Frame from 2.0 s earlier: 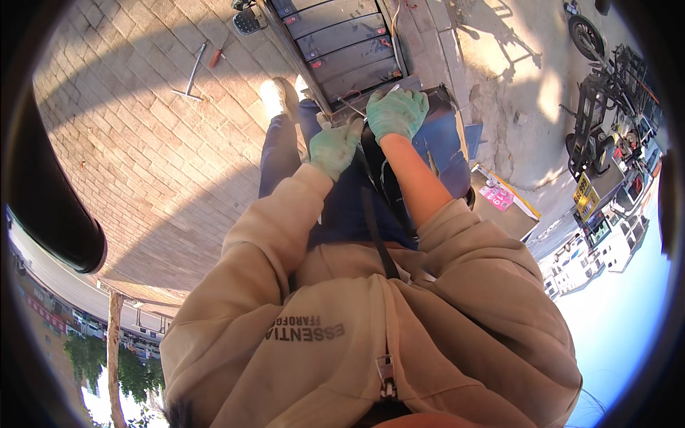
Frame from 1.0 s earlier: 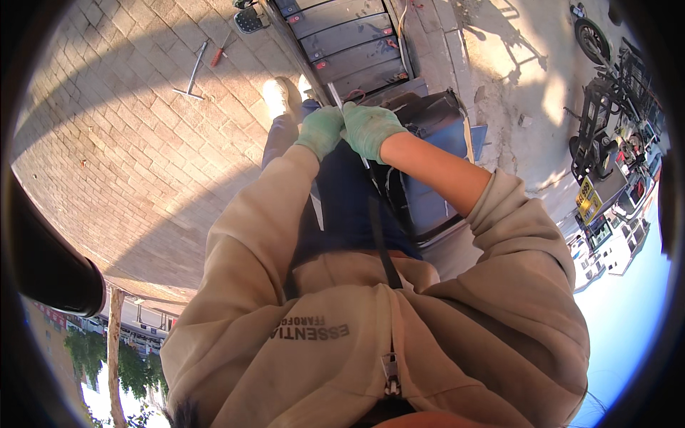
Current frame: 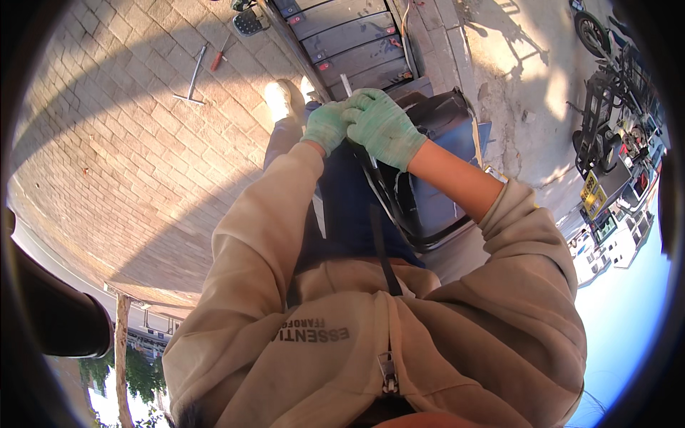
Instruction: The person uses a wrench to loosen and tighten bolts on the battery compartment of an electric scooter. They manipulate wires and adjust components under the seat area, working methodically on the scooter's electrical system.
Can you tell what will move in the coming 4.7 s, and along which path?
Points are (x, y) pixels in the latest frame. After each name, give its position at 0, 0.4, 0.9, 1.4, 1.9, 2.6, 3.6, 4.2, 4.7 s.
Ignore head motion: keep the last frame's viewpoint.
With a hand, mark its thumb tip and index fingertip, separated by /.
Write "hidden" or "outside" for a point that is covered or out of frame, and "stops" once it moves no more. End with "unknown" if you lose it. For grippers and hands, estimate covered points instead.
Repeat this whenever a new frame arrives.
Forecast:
metal T-handle socket wrench: (351, 105) (343, 125) (342, 111) (357, 120) (340, 96) (340, 95) (353, 93) (359, 115) (345, 112)
right hand: (361, 133)/(342, 123) (360, 125)/(352, 106) (362, 124)/(351, 106) (358, 105)/(347, 92) (350, 112)/(346, 104) (350, 121)/(346, 83) (369, 112)/(363, 92) (364, 117)/(365, 109) (358, 117)/(357, 106)

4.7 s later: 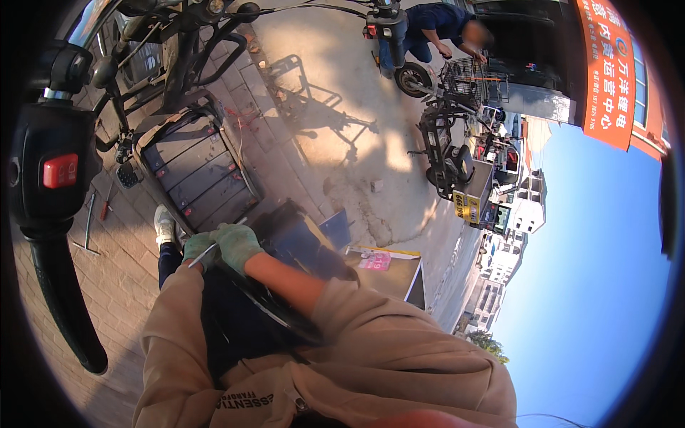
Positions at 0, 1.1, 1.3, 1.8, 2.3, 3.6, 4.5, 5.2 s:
metal T-handle socket wrench: (212, 246) (205, 242) (201, 240) (204, 253) (198, 244) (196, 244) (207, 246) (231, 273)
left hand: (220, 247)/(217, 243) (209, 246)/(204, 240) (208, 250)/(204, 242) (218, 251)/(218, 244) (203, 242)/(204, 237) (190, 247)/(189, 246) (204, 249)/(204, 241) (219, 255)/(221, 249)
right hand: (221, 247)/(218, 239) (219, 255)/(218, 249) (221, 254)/(218, 247) (215, 257)/(216, 256) (214, 253)/(217, 249) (212, 256)/(209, 248) (220, 255)/(218, 251) (231, 255)/(226, 247)

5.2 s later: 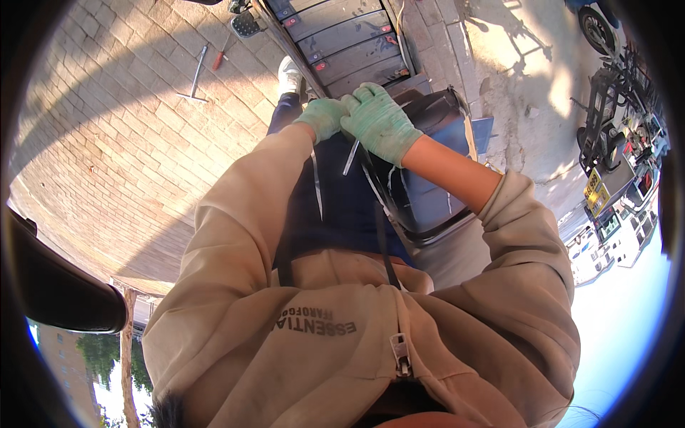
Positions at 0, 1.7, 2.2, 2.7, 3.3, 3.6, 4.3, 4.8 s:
metal T-handle socket wrench: (354, 148) (393, 74) (400, 75) (404, 78) (414, 86) (431, 92) (456, 98) (467, 79)
left hand: (346, 122)/(350, 116) (340, 90)/(337, 87) (353, 90)/(347, 85) (360, 89)/(354, 88) (348, 75)/(356, 80) (360, 74)/(368, 78) (380, 74)/(387, 79) (367, 86)/(370, 97)
right hand: (362, 129)/(358, 119) (413, 72)/(413, 70) (427, 81)/(421, 75) (435, 85)/(429, 78) (457, 96)/(451, 88) (485, 111)/(477, 101) (506, 115)/(500, 110) (488, 96)/(485, 87)

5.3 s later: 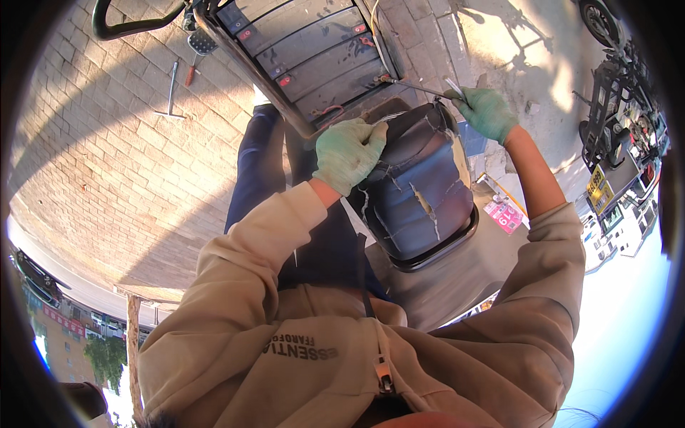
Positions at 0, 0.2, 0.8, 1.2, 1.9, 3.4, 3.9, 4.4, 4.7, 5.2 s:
metal T-handle socket wrench: (430, 91) (430, 92) (429, 94) (428, 97) (433, 80) (422, 79) (406, 52) (422, 73) (403, 70) (414, 51)
left hand: (385, 129)/(372, 144) (389, 127)/(373, 146) (387, 127)/(371, 146) (389, 121)/(373, 141) (437, 49)/(419, 67) (391, 100)/(381, 127) (345, 111)/(337, 144) (334, 115)/(332, 140) (342, 108)/(337, 125) (366, 80)/(365, 77)
right hand: (457, 101)/(454, 97) (458, 101)/(453, 97) (459, 104)/(451, 98) (447, 105)/(442, 101) (427, 86)/(431, 89) (410, 79)/(428, 91) (414, 70)/(412, 73) (442, 90)/(428, 83) (433, 79)/(395, 51) (430, 67)/(417, 62)

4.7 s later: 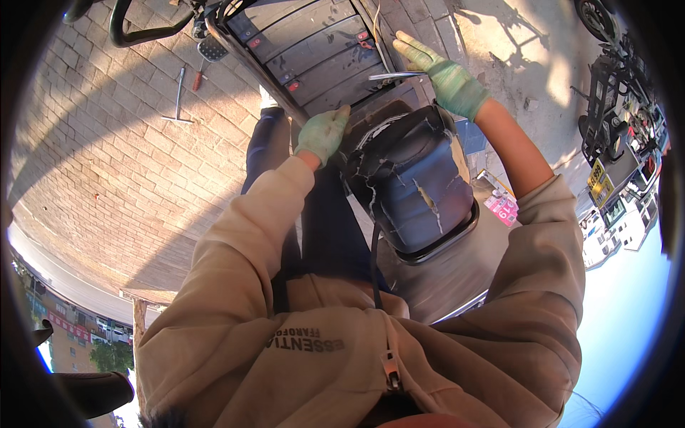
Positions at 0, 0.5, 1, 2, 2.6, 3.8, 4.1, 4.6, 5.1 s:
metal T-handle socket wrench: (405, 76) (414, 57) (407, 50) (406, 63) (426, 77) (420, 71) (426, 71) (425, 77) (432, 75)
left hand: (348, 111)/(343, 127) (370, 84)/(369, 81) (401, 71)/(397, 63) (400, 75)/(394, 70) (344, 110)/(344, 108) (367, 89)/(363, 89) (364, 89)/(360, 89) (372, 90)/(366, 85) (382, 86)/(379, 81)
right hand: (432, 83)/(397, 59) (429, 72)/(417, 68) (440, 87)/(413, 76) (401, 57)/(407, 57) (453, 81)/(437, 83) (437, 69)/(427, 61) (450, 70)/(426, 48) (449, 87)/(434, 80) (458, 85)/(443, 79)

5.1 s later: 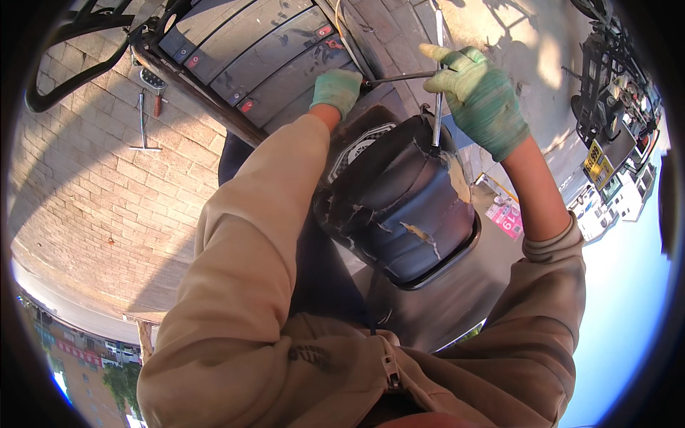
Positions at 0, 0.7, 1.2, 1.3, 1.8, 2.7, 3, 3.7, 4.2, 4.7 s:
metal T-handle socket wrench: (417, 75) (416, 77) (415, 72) (415, 74) (410, 82) (399, 74) (423, 72) (452, 74) (460, 107) (429, 98)
left hand: (357, 89)/(353, 83) (356, 84)/(351, 79) (356, 87)/(352, 80) (356, 90)/(353, 82) (356, 90)/(353, 81) (355, 85)/(356, 80) (358, 88)/(355, 80) (359, 87)/(361, 83) (344, 95)/(338, 88) (352, 96)/(350, 89)
right hand: (454, 85)/(434, 79) (458, 74)/(436, 75) (441, 64)/(424, 32) (447, 68)/(428, 35) (445, 99)/(432, 96) (437, 72)/(425, 65) (469, 92)/(472, 84) (438, 79)/(442, 76) (494, 132)/(492, 119) (462, 111)/(456, 100)

